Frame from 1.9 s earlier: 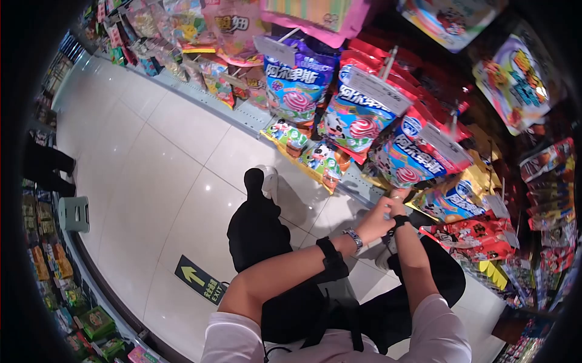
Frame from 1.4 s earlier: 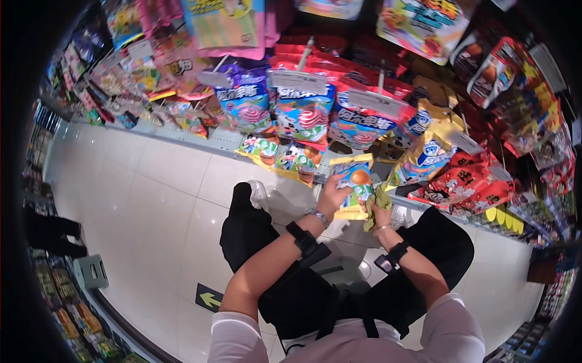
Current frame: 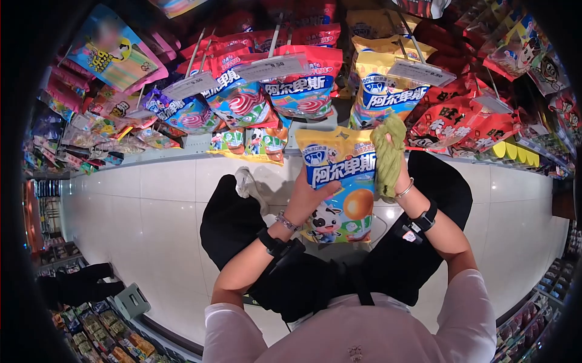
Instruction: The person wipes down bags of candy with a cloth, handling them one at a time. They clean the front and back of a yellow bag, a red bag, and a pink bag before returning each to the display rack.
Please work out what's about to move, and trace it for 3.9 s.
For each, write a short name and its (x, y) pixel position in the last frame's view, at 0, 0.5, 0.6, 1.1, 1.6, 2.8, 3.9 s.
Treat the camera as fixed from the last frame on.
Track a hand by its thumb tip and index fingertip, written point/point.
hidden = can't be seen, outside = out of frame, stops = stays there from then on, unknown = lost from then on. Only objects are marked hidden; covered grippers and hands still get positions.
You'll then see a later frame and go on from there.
green cloth: (389, 154) (338, 181) (349, 167) (378, 173) (360, 191) (333, 129) hidden
yellow and blue Alpenliebe candy bag: (338, 186) (343, 205) (349, 199) (336, 210) (330, 196) (304, 136) (304, 136)
left hand: (338, 184)/(326, 164) (349, 198)/(338, 173) (351, 201)/(341, 178) (334, 210)/(327, 192) (318, 183)/(308, 178) (328, 180)/(319, 156) (328, 179)/(320, 159)
right hand: (387, 136)/(379, 127) (345, 185)/(331, 167) (357, 169)/(346, 141) (373, 173)/(371, 162) (345, 202)/(341, 199) (321, 123)/(330, 120) (358, 122)/(356, 122)

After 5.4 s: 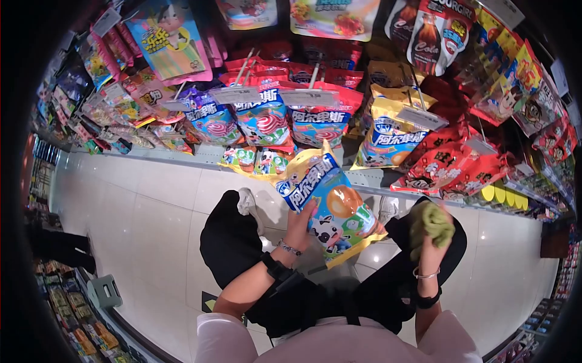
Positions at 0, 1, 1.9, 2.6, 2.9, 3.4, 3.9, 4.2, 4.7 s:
green cloth: (430, 225) (350, 196) (404, 175) (408, 171) (407, 170) (386, 186) (393, 178) (380, 192) (364, 223)
yellow and blue Alpenliebe candy bag: (329, 205) (340, 199) (350, 206) (356, 208) (357, 207) (352, 216) (350, 218) (333, 206) (329, 223)
left hand: (313, 202)/(312, 196) (340, 218)/(331, 195) (341, 226)/(332, 202) (346, 229)/(339, 202) (346, 227)/(340, 201) (343, 231)/(337, 202) (337, 235)/(329, 207) (330, 223)/(314, 197) (321, 207)/(308, 204)
right hand: (425, 227)/(437, 207) (365, 197)/(362, 174) (405, 178)/(401, 163) (397, 185)/(399, 164) (398, 184)/(403, 167) (385, 196)/(386, 187) (392, 185)/(394, 175) (378, 197)/(378, 181) (353, 226)/(347, 220)

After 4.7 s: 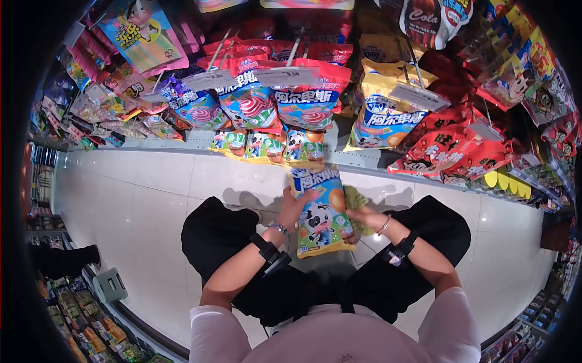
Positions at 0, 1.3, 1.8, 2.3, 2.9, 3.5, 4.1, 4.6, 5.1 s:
green cloth: (357, 209) (364, 162) (368, 161) (337, 133) (327, 111) (329, 104) (334, 112) (331, 126) (315, 145)
yellow and blue Alpenliebe candy bag: (321, 209) (341, 146) (348, 148) (337, 157) (337, 157) (337, 157) (337, 157) hidden hidden
red and blue Alpenliebe candy bag: (306, 98) (306, 98) (306, 98) (306, 98) (303, 104) (300, 101) (305, 105) (307, 109) (303, 110)
left hand: (311, 193)/(299, 188) (332, 183)/(323, 165) (327, 180)/(319, 162) (295, 152)/(299, 148) (294, 130)/(279, 116) (287, 131)/(275, 112) (305, 126)/(286, 114) (305, 129)/(295, 115) (298, 126)/(290, 113)
right hand: (346, 212)/(340, 205) (356, 151)/(358, 150) (362, 169)/(365, 164) (332, 158)/(330, 140) (325, 114)/(337, 97) (328, 101)/(329, 98) (333, 107)/(332, 103) (328, 122)/(329, 115) (312, 148)/(326, 121)

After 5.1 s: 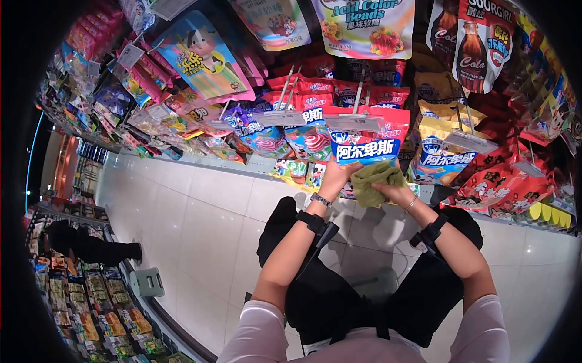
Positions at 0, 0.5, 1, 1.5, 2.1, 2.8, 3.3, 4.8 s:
green cloth: (375, 182) (387, 159) (391, 132) (376, 173) (375, 164) (377, 160) (369, 176) (454, 169)
red and blue Alpenliebe candy bag: (366, 150) (366, 157) (359, 156) (363, 144) (368, 128) (368, 124) (361, 143) (371, 136)
yellow and blue Alpenliebe candy bag: (444, 154) (444, 154) (444, 154) (444, 154) (444, 154) (444, 154) (444, 154) (431, 151)
left hand: (360, 164)/(352, 150) (356, 171)/(350, 163) (361, 171)/(352, 163) (357, 162)/(346, 152) (358, 144)/(350, 143) (358, 141)/(347, 136) (353, 155)/(345, 149) (436, 176)/(421, 145)
right hand: (372, 185)/(385, 159) (389, 151)/(392, 139) (397, 126)/(394, 127) (376, 169)/(375, 163) (376, 156)/(386, 142) (375, 153)/(386, 143) (370, 178)/(388, 150) (469, 159)/(479, 145)

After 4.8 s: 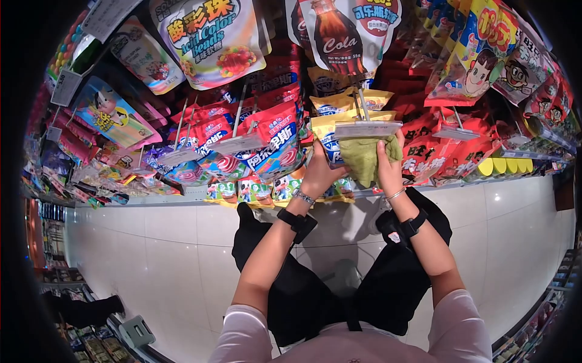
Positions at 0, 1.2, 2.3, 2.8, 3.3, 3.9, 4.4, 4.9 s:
green cloth: (366, 157) (344, 174) (338, 208) (319, 244) (361, 187) (378, 185) (384, 168) (366, 159)
yellow and blue Alpenliebe candy bag: (341, 143) (317, 212) (316, 221) (330, 207) (323, 204) (340, 174) (352, 160) (344, 144)
left hand: (349, 168)/(327, 140) (315, 211)/(304, 198) (317, 218)/(305, 206) (314, 208)/(319, 197) (321, 211)/(312, 191) (330, 193)/(321, 174) (343, 172)/(335, 159) (340, 156)/(331, 145)
right hand: (380, 142)/(391, 124) (335, 210)/(334, 187) (350, 205)/(347, 194) (324, 240)/(311, 221) (360, 178)/(361, 165) (377, 185)/(389, 159) (384, 165)/(393, 146) (370, 145)/(377, 125)

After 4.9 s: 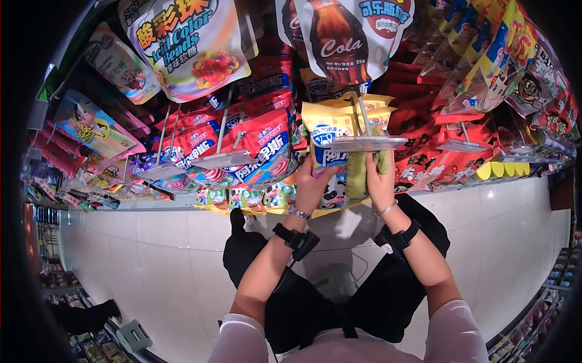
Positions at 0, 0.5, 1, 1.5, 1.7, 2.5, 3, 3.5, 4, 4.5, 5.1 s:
green cloth: (364, 171) (366, 140) (359, 173) (382, 250) (394, 267) (422, 255) (421, 255) (442, 223) (455, 250) (423, 276) (416, 270)
yellow and blue Alpenliebe candy bag: (340, 154) (339, 134) (340, 147) (347, 149) stops
red Wangzai milk candy bag: (432, 159) (432, 159) (432, 159) (432, 159) (432, 159) (427, 167) (427, 173) (430, 192) (433, 231) (394, 273) (381, 284)
left hand: (336, 167)/(326, 154) (334, 151)/(326, 143) (338, 167)/(317, 143) (322, 216)/(308, 196) (341, 246)/(335, 229) (401, 184)/(390, 177) (400, 188)/(395, 185) (400, 201)/(396, 199) (408, 232)/(408, 224) (339, 270)/(349, 264) (344, 310)/(343, 286)
right hand: (369, 156)/(376, 134) (362, 139)/(374, 113) (368, 170)/(378, 145) (380, 241)/(370, 236) (386, 268)/(378, 265) (406, 260)/(401, 256) (405, 259)/(398, 254) (447, 215)/(450, 197) (449, 237)/(439, 221) (406, 273)/(399, 262) (397, 261)/(385, 259)

